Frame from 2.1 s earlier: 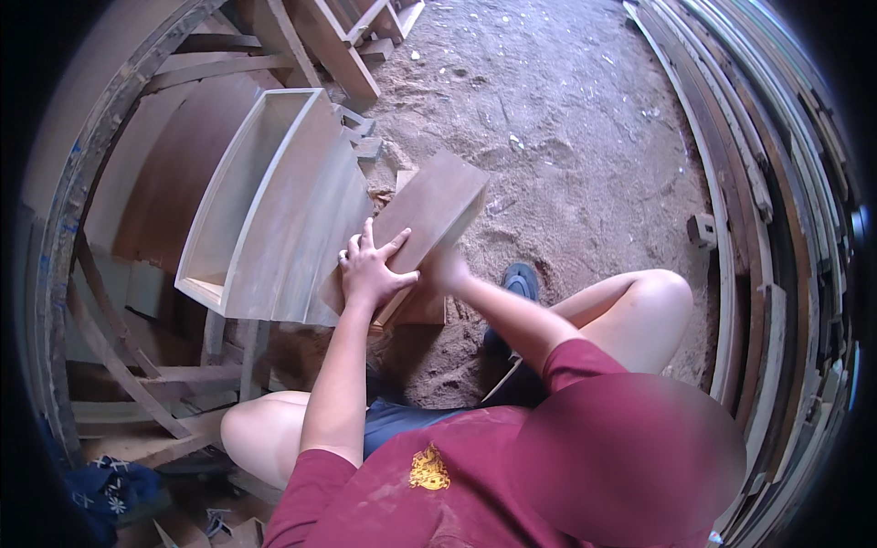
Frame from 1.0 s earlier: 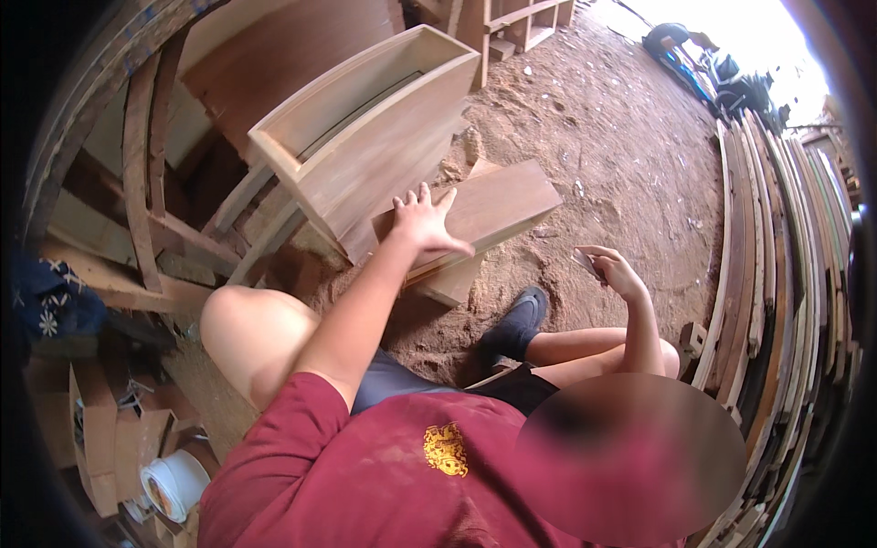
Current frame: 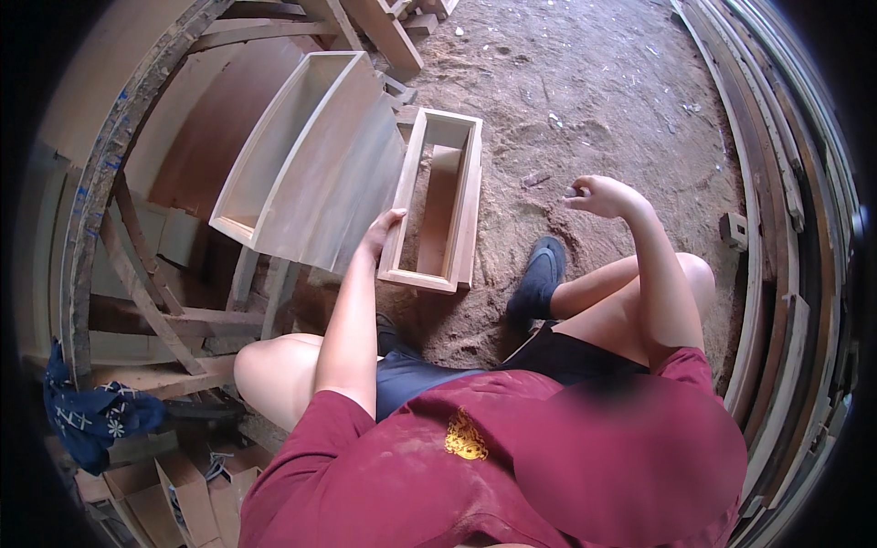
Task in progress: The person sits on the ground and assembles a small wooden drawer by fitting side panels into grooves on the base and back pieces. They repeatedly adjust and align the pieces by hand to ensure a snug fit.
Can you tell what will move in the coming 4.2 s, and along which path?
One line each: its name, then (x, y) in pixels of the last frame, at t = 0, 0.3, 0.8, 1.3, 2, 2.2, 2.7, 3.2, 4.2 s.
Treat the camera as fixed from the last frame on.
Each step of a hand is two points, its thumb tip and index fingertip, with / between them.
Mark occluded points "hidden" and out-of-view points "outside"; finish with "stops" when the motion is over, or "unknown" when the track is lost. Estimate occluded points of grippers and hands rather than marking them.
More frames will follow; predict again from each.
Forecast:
small wooden drawer frame: (432, 200) (420, 208) (449, 203) (459, 204) (463, 202) (458, 205) stops
folded piece of sandpaper: (574, 193) (564, 194) (571, 190) (502, 226) (478, 246) (465, 150) (433, 145) (428, 145) (434, 157)
left hand: (401, 212)/(414, 216) (382, 209)/(405, 212) (433, 229)/(423, 205) (447, 217)/(429, 209) (445, 220)/(428, 207) (445, 217)/(417, 208) (450, 221)/(425, 213) (452, 219)/(431, 213) (451, 221)/(434, 212)
right hand: (566, 204)/(576, 191) (557, 205)/(566, 191) (565, 197)/(571, 189) (505, 233)/(496, 216) (480, 248)/(478, 248) (464, 148)/(468, 149) (425, 140)/(432, 142) stops

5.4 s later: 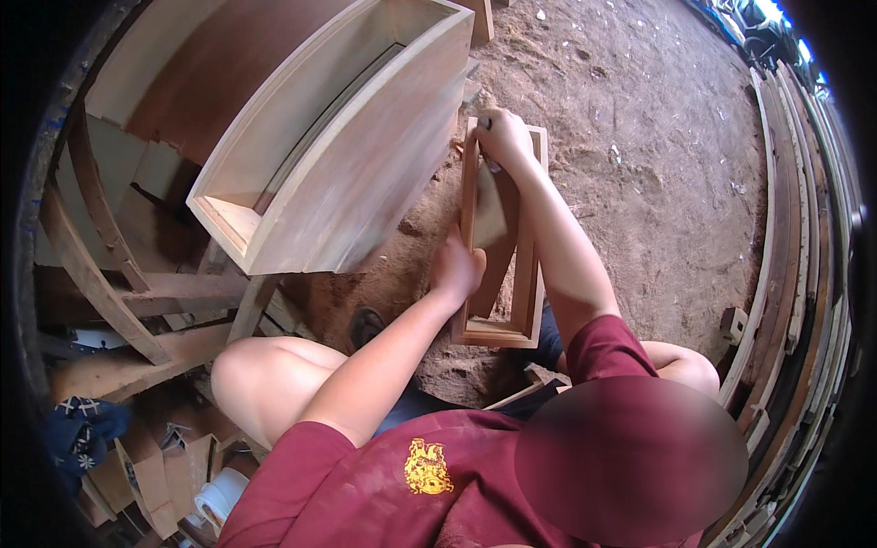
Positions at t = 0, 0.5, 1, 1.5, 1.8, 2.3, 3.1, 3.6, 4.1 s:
small wooden drawer frame: (500, 236) (499, 233) (504, 232) (491, 260) (496, 265) (501, 259) stops
folded piece of sandpaper: (488, 148) (493, 158) (493, 142) (493, 170) (487, 163) (490, 159) (499, 161) (495, 150) (493, 163)
left hand: (473, 252)/(455, 215) (474, 247)/(457, 215) (477, 248)/(465, 210) (464, 275)/(444, 239) (472, 287)/(453, 244) (484, 281)/(460, 238) (485, 281)/(461, 240) (486, 281)/(463, 242) (483, 282)/(467, 251)
right hand: (483, 128)/(485, 130) (479, 142)/(485, 146) (485, 124)/(491, 126) (488, 159)/(496, 159) (480, 160)/(486, 154) (483, 156)/(489, 152) (490, 153)/(496, 149) (490, 143)/(496, 137) (487, 159)/(492, 153)

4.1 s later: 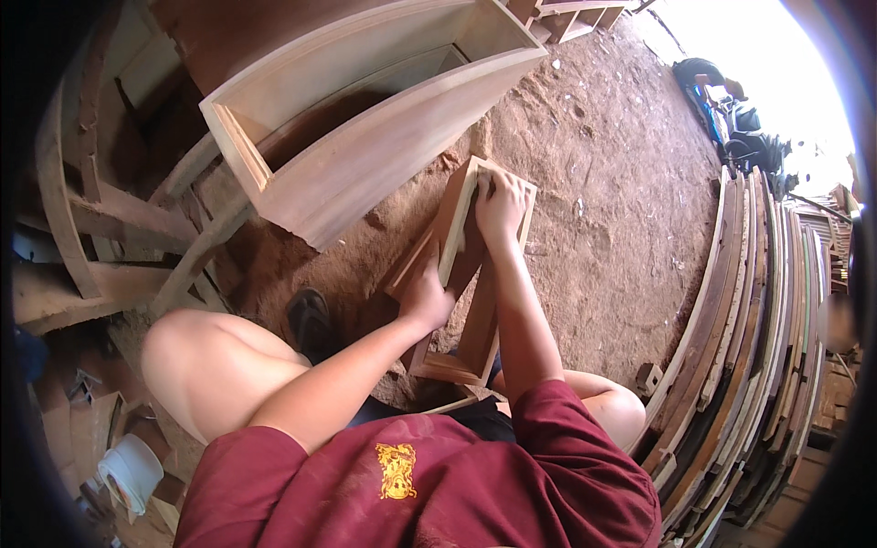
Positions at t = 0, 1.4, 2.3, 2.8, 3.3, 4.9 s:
folded piece of sandpaper: (486, 184) (503, 209) (485, 199) (485, 176) (488, 183) (489, 202)
left hand: (447, 290)/(436, 258) (450, 285)/(435, 237) stops
right hand: (484, 178)/(488, 174) (510, 177)/(502, 182) (485, 175)/(488, 180) (483, 164)/(490, 165) (482, 175)/(486, 171) (480, 179)/(484, 175)

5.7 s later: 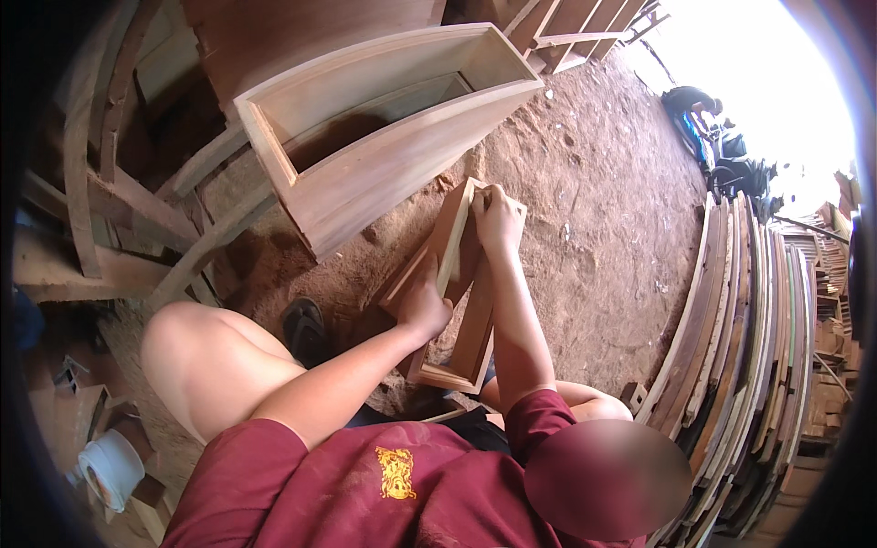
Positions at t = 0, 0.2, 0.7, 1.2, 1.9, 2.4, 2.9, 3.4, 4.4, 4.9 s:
small wooden drawer frame: (462, 284) (462, 285) (462, 283) (463, 284) (463, 282) (462, 281) (470, 275) (465, 271) (442, 259) (455, 261)
folded piece of sandpaper: (484, 200) (480, 222) (483, 210) (485, 211) (494, 279) (521, 294) (508, 290) (499, 280) (473, 294) (504, 295)
left hand: (442, 299)/(428, 254) (443, 304)/(429, 260) (442, 302)/(429, 258) (442, 302)/(430, 256) (439, 300)/(425, 262) (429, 283)/(435, 269) (461, 252)/(456, 250) (438, 247)/(427, 246) (416, 267)/(417, 241) (434, 266)/(423, 230)
right hand: (479, 193)/(488, 198) (473, 198)/(476, 204) (475, 187)/(479, 194) (476, 187)/(481, 195) (477, 258)/(485, 262) (531, 282)/(516, 291) (498, 280)/(500, 273) (487, 274)/(488, 269) (453, 290)/(463, 286) (489, 294)/(507, 295)

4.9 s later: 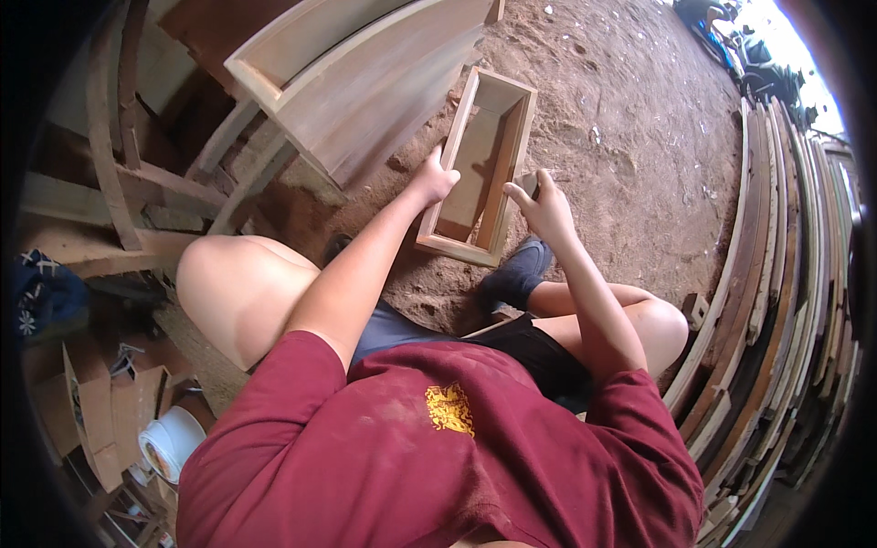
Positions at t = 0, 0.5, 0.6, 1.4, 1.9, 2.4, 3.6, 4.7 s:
folded piece of sandpaper: (528, 186) (476, 252) (474, 251) (462, 250) hidden hidden (527, 245) (515, 252)
right hand: (510, 186)/(532, 187) (486, 258)/(475, 248) (480, 260)/(468, 247) (475, 261)/(462, 243) (460, 260)/(449, 245) (486, 267)/(474, 248) (532, 249)/(527, 238) (508, 255)/(525, 254)

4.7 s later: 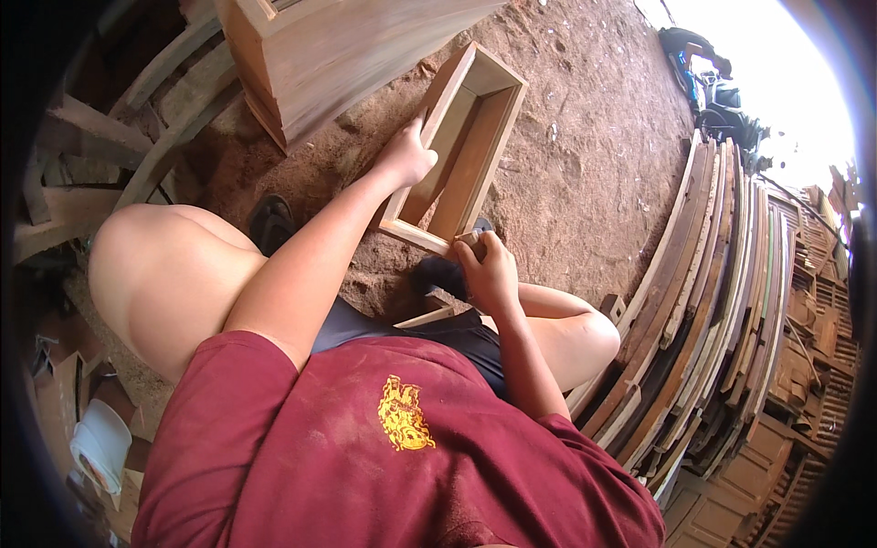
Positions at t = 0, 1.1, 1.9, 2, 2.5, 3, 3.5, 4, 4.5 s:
folded piece of sandpaper: (470, 244) (507, 204) (471, 212) (474, 210) (498, 227) (498, 230) (481, 218) (483, 231) (509, 181)
left hand: (426, 151)/(412, 115) (500, 208)/(501, 202) (466, 207)/(469, 195) (466, 207)/(468, 196) (474, 229)/(483, 231) (483, 252)/(483, 239) (487, 217)/(485, 214) (481, 214)/(473, 221) (478, 157)/(467, 119)
right hand: (463, 246)/(479, 247) (512, 205)/(516, 205) (479, 218)/(477, 220) (477, 217)/(480, 220) (502, 225)/(523, 223) (493, 235)/(509, 207) (475, 223)/(471, 216) (475, 227)/(466, 227) (500, 176)/(502, 182)

